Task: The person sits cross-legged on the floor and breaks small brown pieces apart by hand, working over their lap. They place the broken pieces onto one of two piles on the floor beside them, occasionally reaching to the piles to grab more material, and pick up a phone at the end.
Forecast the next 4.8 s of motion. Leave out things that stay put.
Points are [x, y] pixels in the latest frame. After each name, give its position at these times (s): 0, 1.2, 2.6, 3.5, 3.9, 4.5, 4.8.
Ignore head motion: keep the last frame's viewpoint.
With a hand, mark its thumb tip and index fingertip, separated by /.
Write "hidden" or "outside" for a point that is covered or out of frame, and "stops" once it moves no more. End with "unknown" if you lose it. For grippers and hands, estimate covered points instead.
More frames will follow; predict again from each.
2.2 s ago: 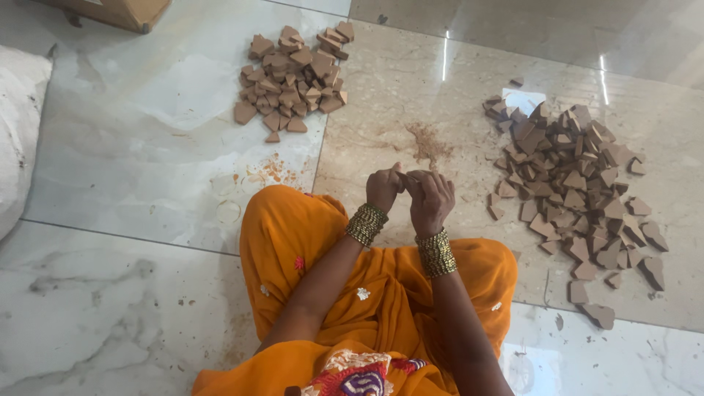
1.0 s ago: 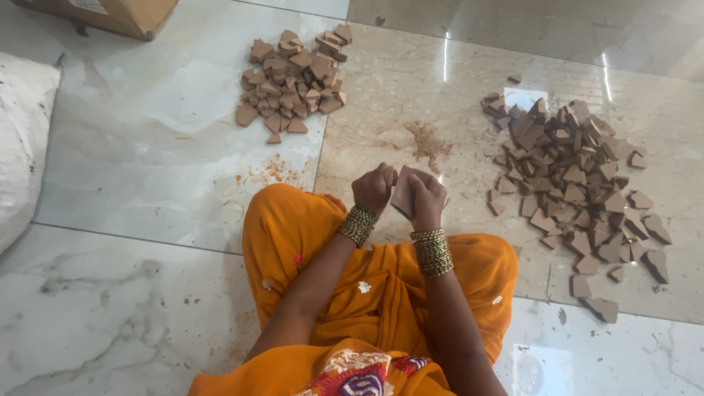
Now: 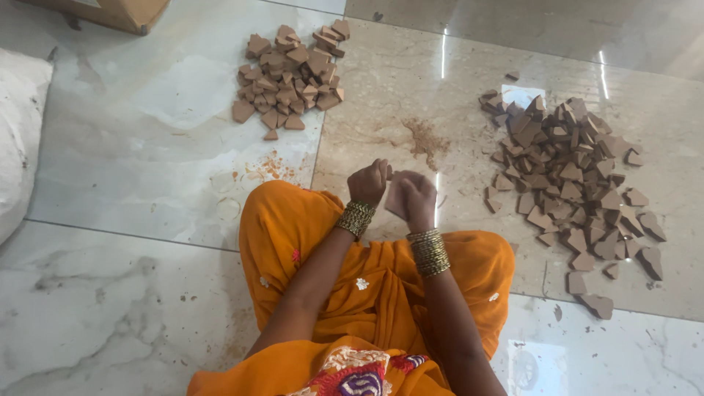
dark brown sandpaper square: [398, 197] [411, 176] [409, 177] [412, 192] [412, 192] [412, 197] [413, 199]
left hand: [385, 161]/[383, 165] [389, 164]/[398, 174] [398, 171]/[402, 161] [403, 188]/[401, 188] [403, 195]/[401, 195] [408, 200]/[405, 200] [409, 204]/[407, 204]
right hand: [411, 179]/[412, 175] [404, 167]/[410, 167] [410, 169]/[426, 147] [412, 177]/[413, 167] [415, 179]/[416, 171] [419, 183]/[418, 177] [420, 186]/[420, 182]

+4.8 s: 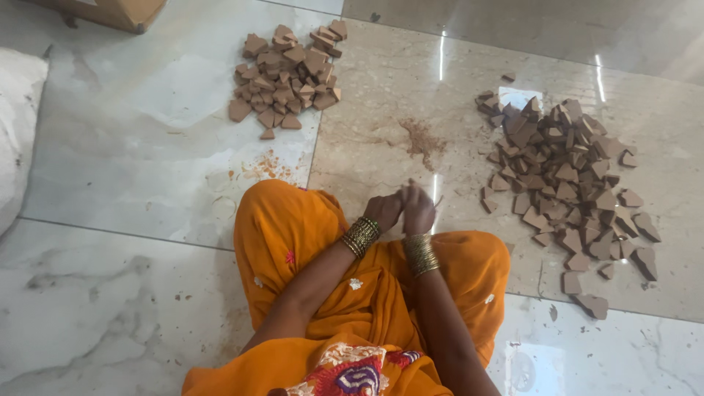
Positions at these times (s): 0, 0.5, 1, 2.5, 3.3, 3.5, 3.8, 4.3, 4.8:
dark brown sandpaper square: [408, 198] [421, 199] [392, 190] [407, 193] [393, 201] stops
small brown wooden piece: hidden [399, 198] [381, 182] [372, 173] [373, 180] [384, 184] [379, 184] [383, 185] [385, 192]
left hand: [404, 203]/[402, 203] [405, 202]/[395, 195] [381, 168]/[385, 182] [366, 154]/[376, 172] [367, 157]/[379, 179] [381, 163]/[385, 172] [372, 161]/[384, 180] [383, 165]/[384, 179] [383, 168]/[387, 195]
right hand: [414, 185]/[415, 181] [422, 184]/[422, 185] [393, 189]/[398, 177] [412, 194]/[409, 181] [395, 187]/[392, 192] [395, 182]/[397, 191] [394, 186]/[401, 192] [397, 186]/[405, 193] [400, 189]/[407, 198]

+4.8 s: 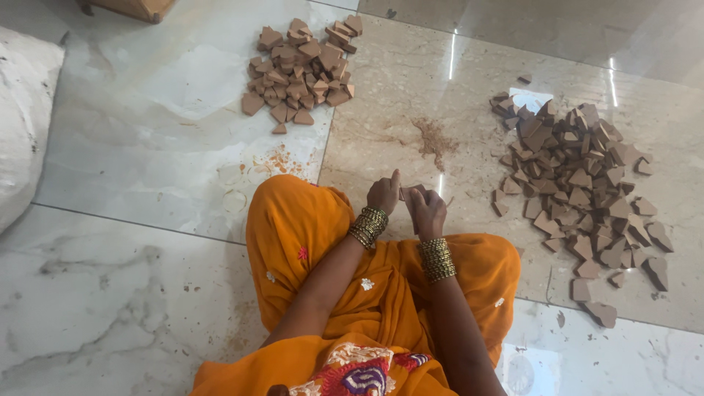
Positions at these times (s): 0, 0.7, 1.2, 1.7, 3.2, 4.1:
small brown wooden piece: [399, 192] [387, 185] [378, 188] [380, 180] [395, 189] hidden
left hand: [399, 168]/[400, 195] [387, 163]/[394, 171] [374, 169]/[378, 167] [377, 161]/[385, 161] [391, 172]/[400, 172] [302, 102]/[330, 78]

